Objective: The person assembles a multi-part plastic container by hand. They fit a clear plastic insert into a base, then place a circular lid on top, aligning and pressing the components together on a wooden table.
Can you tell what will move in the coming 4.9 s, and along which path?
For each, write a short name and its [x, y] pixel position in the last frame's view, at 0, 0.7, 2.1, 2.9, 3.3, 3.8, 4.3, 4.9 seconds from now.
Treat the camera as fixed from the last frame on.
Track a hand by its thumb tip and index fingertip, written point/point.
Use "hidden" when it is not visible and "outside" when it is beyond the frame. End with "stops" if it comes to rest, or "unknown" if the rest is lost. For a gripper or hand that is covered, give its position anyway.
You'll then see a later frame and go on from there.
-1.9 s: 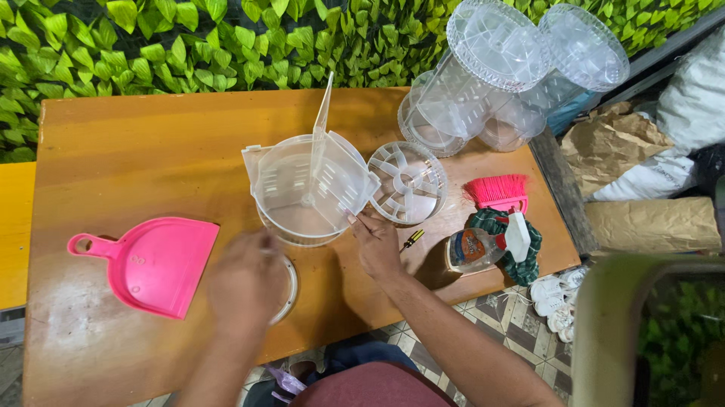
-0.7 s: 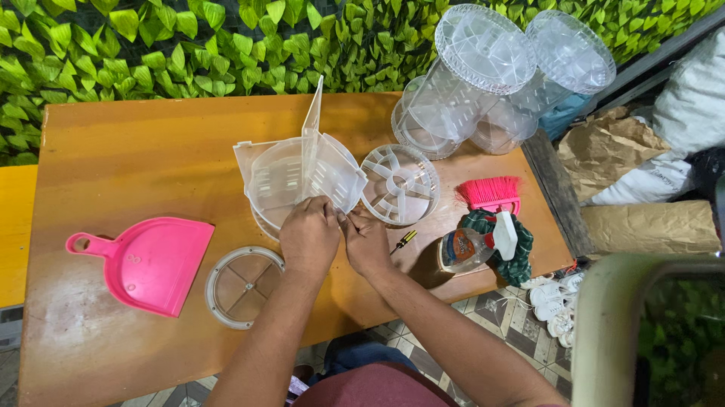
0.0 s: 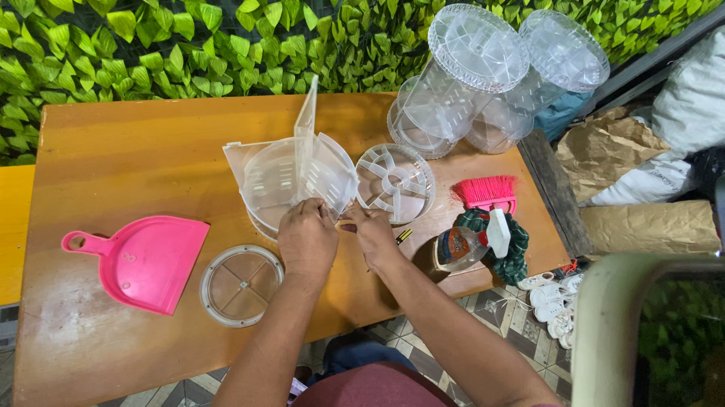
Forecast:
clear plastic base with divider panels: [298, 184] [294, 184] [293, 185] [301, 185] [301, 185] [303, 190] [304, 193] [310, 197]
left hand: [324, 210]/[321, 207] [321, 218]/[317, 216] [308, 208]/[307, 206] [281, 245]/[279, 241] [282, 238]/[278, 227] [267, 232]/[267, 226] [227, 202]/[209, 182] [328, 136]/[319, 143]
right hand: [350, 201]/[341, 207] [343, 204]/[338, 216] [343, 203]/[337, 213] [363, 205]/[355, 200] [341, 233]/[338, 224] [323, 261]/[326, 249] [397, 212]/[389, 213] [364, 182]/[361, 178]

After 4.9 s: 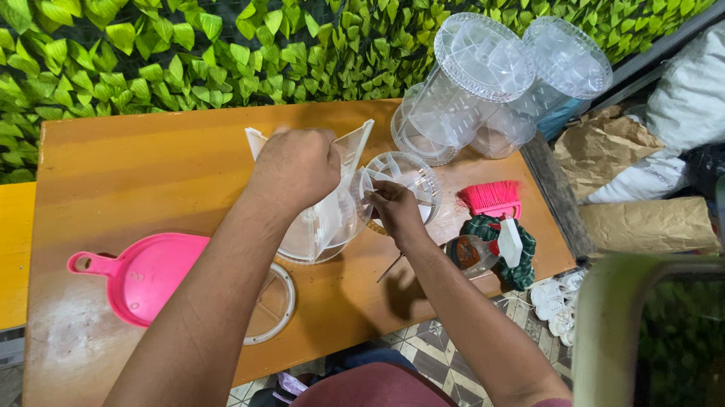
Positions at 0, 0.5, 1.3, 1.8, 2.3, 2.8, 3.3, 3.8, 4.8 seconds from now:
left hand: [332, 151]/[322, 158] [330, 162]/[323, 168] [239, 208]/[224, 197] [278, 245]/[283, 243] [290, 243]/[292, 243] [294, 239]/[295, 237] [297, 242]/[298, 239] [296, 253]/[302, 253] [265, 264]/[256, 256]
right hand: [367, 192]/[364, 187] [362, 189]/[360, 183] [353, 179]/[346, 172] [353, 177]/[346, 171] [355, 180]/[348, 172] [361, 181]/[357, 177] [360, 181]/[355, 177] [359, 182]/[355, 173] [398, 227]/[404, 211]

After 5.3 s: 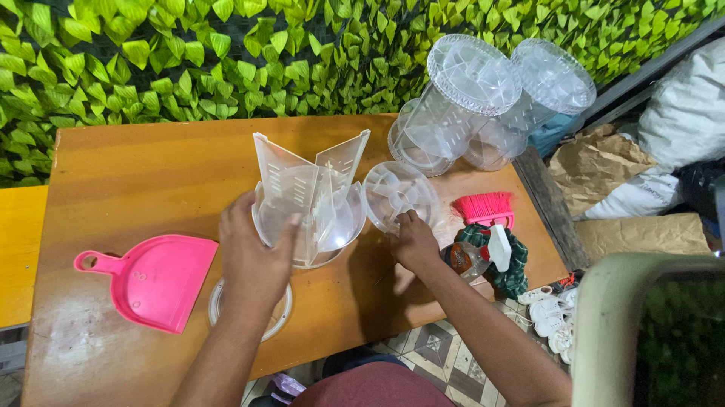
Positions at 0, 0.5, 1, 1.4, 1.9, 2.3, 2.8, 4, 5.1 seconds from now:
clear plastic base with divider panels: [310, 206] [329, 208] [320, 202] [315, 210] [312, 217] [301, 212] [304, 213] [306, 212] [302, 216]
round clear compartment lid: [400, 198] [415, 185] [402, 96] [337, 115] [318, 146] [316, 147] [319, 159] [337, 169] [318, 162]
left hand: [295, 220]/[252, 194] [337, 181]/[258, 128] [298, 161]/[238, 122] [277, 133]/[265, 121] [275, 156]/[262, 132] [344, 234]/[310, 208] [333, 227]/[316, 202] [331, 245]/[320, 229] [330, 239]/[316, 232]
right hand: [387, 236]/[398, 218] [406, 234]/[422, 217] [417, 177]/[429, 141] [381, 193]/[372, 146] [370, 215]/[352, 170] [366, 218]/[351, 173] [359, 237]/[347, 194] [410, 205]/[381, 177] [392, 201]/[345, 158]

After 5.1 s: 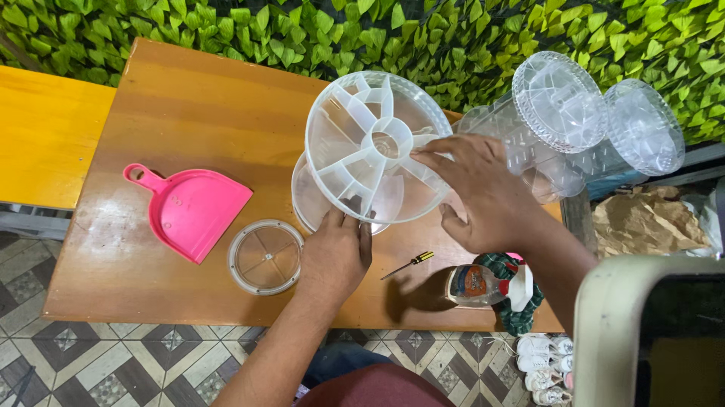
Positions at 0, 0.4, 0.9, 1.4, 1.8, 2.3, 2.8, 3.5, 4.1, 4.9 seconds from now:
clear plastic base with divider panels: [340, 190] [337, 179] [337, 179] [337, 179] [337, 179] [337, 179] [337, 179] [339, 181] [327, 180] [324, 178]
round clear compartment lid: [381, 146] [372, 135] [372, 135] [372, 135] [372, 135] [372, 135] [372, 135] [381, 135] [373, 134] [362, 135]
left hand: [368, 226]/[355, 213] [359, 231]/[344, 211] [184, 210]/[173, 198] [157, 234]/[157, 219] [165, 231]/[163, 216] [150, 228]/[147, 215] [277, 211]/[280, 205] [364, 205]/[368, 203] [356, 205]/[365, 209] [350, 195]/[342, 190]
right hand: [447, 213]/[417, 155] [418, 182]/[415, 124] [210, 206]/[213, 195] [169, 210]/[173, 203] [169, 197]/[169, 192] [155, 193]/[162, 188] [330, 237]/[331, 222] [383, 189]/[389, 184] [372, 196]/[368, 186] [374, 211]/[352, 199]

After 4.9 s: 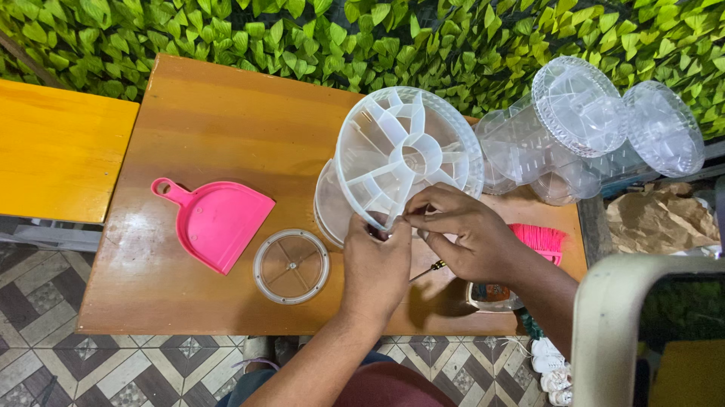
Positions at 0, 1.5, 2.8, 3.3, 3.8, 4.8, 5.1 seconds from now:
clear plastic base with divider panels: [357, 194] [360, 194] [361, 195] [362, 198] [371, 199] [364, 189] [364, 188]
round clear compartment lid: [409, 158] [412, 167] [414, 166] [408, 170] [427, 170] [401, 137] [401, 137]
left hand: [403, 220]/[391, 214] [381, 227]/[382, 224] [388, 223]/[390, 220] [353, 227]/[371, 232] [385, 253]/[377, 230] [324, 186]/[311, 155] [358, 227]/[329, 199]
right hand: [426, 234]/[404, 223] [444, 262]/[400, 243] [442, 255]/[411, 228] [460, 120]/[443, 117] [473, 135]/[450, 144] [487, 178]/[447, 171] [510, 163]/[515, 181]

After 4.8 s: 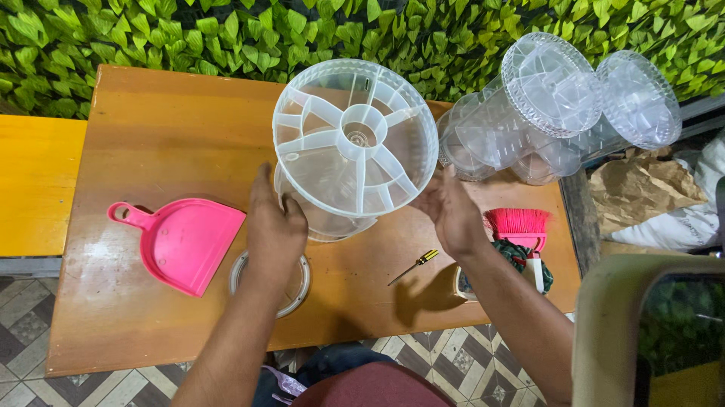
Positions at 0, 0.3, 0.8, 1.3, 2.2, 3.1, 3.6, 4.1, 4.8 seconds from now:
round clear compartment lid: [356, 137] [356, 137] [356, 137] [356, 137] [346, 136] [344, 156] [343, 161] [344, 162] [348, 170]
left hand: [285, 195]/[268, 163] [323, 234]/[290, 207] [333, 252]/[311, 246] [335, 243]/[327, 254] [370, 199]/[383, 197] [342, 225]/[365, 221] [345, 231]/[367, 227] [348, 231]/[367, 230] [362, 237]/[369, 222]
right hand: [452, 168]/[413, 164] [475, 150]/[482, 168] [452, 185]/[471, 171] [436, 199]/[452, 214] [389, 222]/[381, 202] [368, 247]/[368, 237] [364, 252]/[361, 230] [380, 241]/[370, 223] [414, 221]/[393, 219]

